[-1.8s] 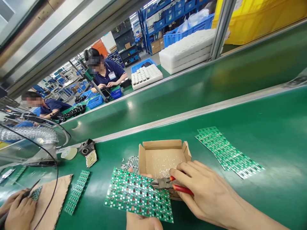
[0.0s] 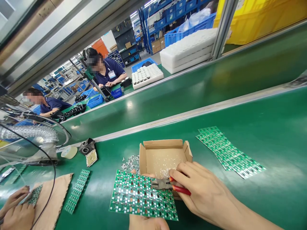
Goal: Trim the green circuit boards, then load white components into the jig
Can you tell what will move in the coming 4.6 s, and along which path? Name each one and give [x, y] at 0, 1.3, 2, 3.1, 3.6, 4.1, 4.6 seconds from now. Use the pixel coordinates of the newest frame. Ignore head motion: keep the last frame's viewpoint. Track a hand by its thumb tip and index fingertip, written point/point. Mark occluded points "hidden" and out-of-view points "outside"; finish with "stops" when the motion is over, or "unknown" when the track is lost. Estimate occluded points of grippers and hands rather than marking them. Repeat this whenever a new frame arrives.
green circuit board panel: [143, 195] [142, 192] [143, 192] [142, 190] stops
red-handled cutting pliers: [169, 185] [170, 188] [169, 189] [169, 192] [169, 190] [168, 192] [170, 195]
left hand: [25, 200]/[38, 202] [32, 187]/[45, 185] [25, 188]/[36, 194] [56, 187]/[66, 185] [38, 157]/[56, 153] [93, 192]/[99, 183] [164, 207]/[152, 190]
right hand: [180, 180]/[175, 185] [180, 183]/[177, 189] [180, 186]/[177, 192] [177, 186]/[176, 192] [180, 187]/[178, 193] [179, 188]/[177, 194] [180, 191]/[180, 196]

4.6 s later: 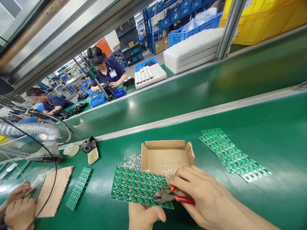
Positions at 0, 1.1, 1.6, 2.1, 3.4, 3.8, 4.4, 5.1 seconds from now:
green circuit board panel: [142, 187] [143, 188] [143, 190] [150, 195] [154, 199] [150, 199] [147, 196] [156, 194]
red-handled cutting pliers: [171, 195] [170, 196] [175, 178] [173, 181] [172, 182] [174, 181] [175, 181] [173, 180]
left hand: [165, 207]/[154, 189] [166, 204]/[158, 184] [125, 187]/[129, 180] [39, 179]/[34, 182] [37, 180]/[45, 181] [161, 206]/[165, 192] [143, 222]/[145, 177] [27, 192]/[35, 200]
right hand: [182, 192]/[182, 196] [181, 194]/[180, 199] [183, 179]/[177, 180] [182, 178]/[177, 181] [181, 183]/[177, 184] unknown

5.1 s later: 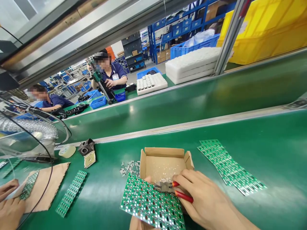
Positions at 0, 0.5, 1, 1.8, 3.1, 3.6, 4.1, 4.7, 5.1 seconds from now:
green circuit board panel: [153, 203] [151, 202] [153, 205] [153, 203] [152, 199] [153, 199] [150, 197] stops
red-handled cutting pliers: [172, 189] [173, 191] [173, 193] [171, 192] [171, 194] [171, 195] [172, 198] stops
left hand: [20, 193]/[27, 202] [20, 180]/[43, 174] [19, 185]/[18, 193] [18, 192]/[21, 196] [115, 211]/[117, 193] [156, 216]/[143, 178] [155, 214]/[142, 178] [156, 213]/[145, 179] [151, 213]/[142, 180]
right hand: [180, 188]/[175, 189] [182, 188]/[177, 192] [182, 191]/[178, 195] [181, 190]/[176, 193] [182, 192]/[175, 194] [182, 193]/[178, 199] [183, 196]/[180, 200] [185, 200]/[182, 205] [182, 198]/[179, 201]

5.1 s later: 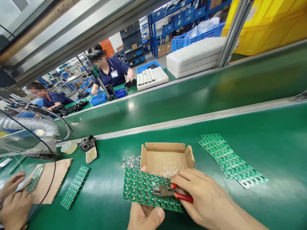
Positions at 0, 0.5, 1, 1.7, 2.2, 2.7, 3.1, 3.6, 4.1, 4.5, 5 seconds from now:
green circuit board panel: [152, 190] [152, 190] [150, 188] [152, 189] [152, 188] [151, 190] [155, 197] [156, 201] [154, 201] [157, 202] [156, 199]
red-handled cutting pliers: [171, 192] [171, 192] [173, 194] [172, 198] [171, 196] [175, 192] [173, 179] [173, 184] [174, 181] [173, 183] [172, 186]
left hand: [151, 206]/[143, 174] [36, 187]/[32, 189] [158, 205]/[146, 171] [155, 204]/[145, 174] [161, 207]/[146, 169] [39, 178]/[19, 203] [36, 199]/[29, 193] [41, 183]/[29, 182] [34, 175]/[34, 179] [25, 175]/[28, 178] [26, 184]/[36, 182]
right hand: [182, 191]/[179, 194] [182, 192]/[178, 195] [185, 190]/[184, 196] [185, 196]/[183, 201] [183, 193]/[180, 197] [187, 189]/[185, 194] [184, 183]/[179, 185] [184, 186]/[179, 189] [183, 182]/[180, 185] [182, 182]/[179, 187] [183, 186]/[179, 189]

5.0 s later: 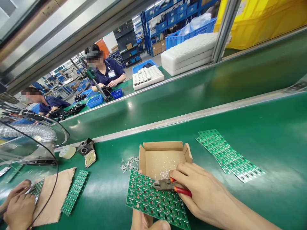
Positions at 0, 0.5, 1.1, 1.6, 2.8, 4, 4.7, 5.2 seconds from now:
green circuit board panel: [157, 199] [158, 199] [158, 198] [158, 199] [155, 193] [156, 194] [154, 191] [155, 192]
red-handled cutting pliers: [171, 185] [171, 187] [169, 186] [170, 187] [168, 194] [169, 194] [169, 198] [171, 196]
left hand: [23, 193]/[33, 191] [27, 188]/[31, 200] [30, 188]/[32, 183] [34, 177]/[34, 179] [34, 181]/[34, 187] [150, 216]/[149, 199] [165, 212]/[157, 184] [160, 208]/[152, 178]
right hand: [182, 186]/[178, 189] [183, 186]/[181, 193] [179, 185]/[175, 189] [181, 186]/[179, 193] [182, 192]/[177, 196] [181, 194]/[178, 198] [181, 196]/[180, 201] [183, 197]/[182, 203]

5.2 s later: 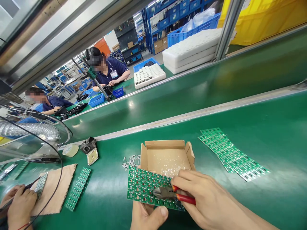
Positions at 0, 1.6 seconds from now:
green circuit board panel: [156, 189] [164, 200]
red-handled cutting pliers: [172, 194] [172, 181]
left hand: [161, 205]/[154, 175] [156, 198]/[159, 185]
right hand: [184, 194]/[183, 200] [182, 180]/[177, 183]

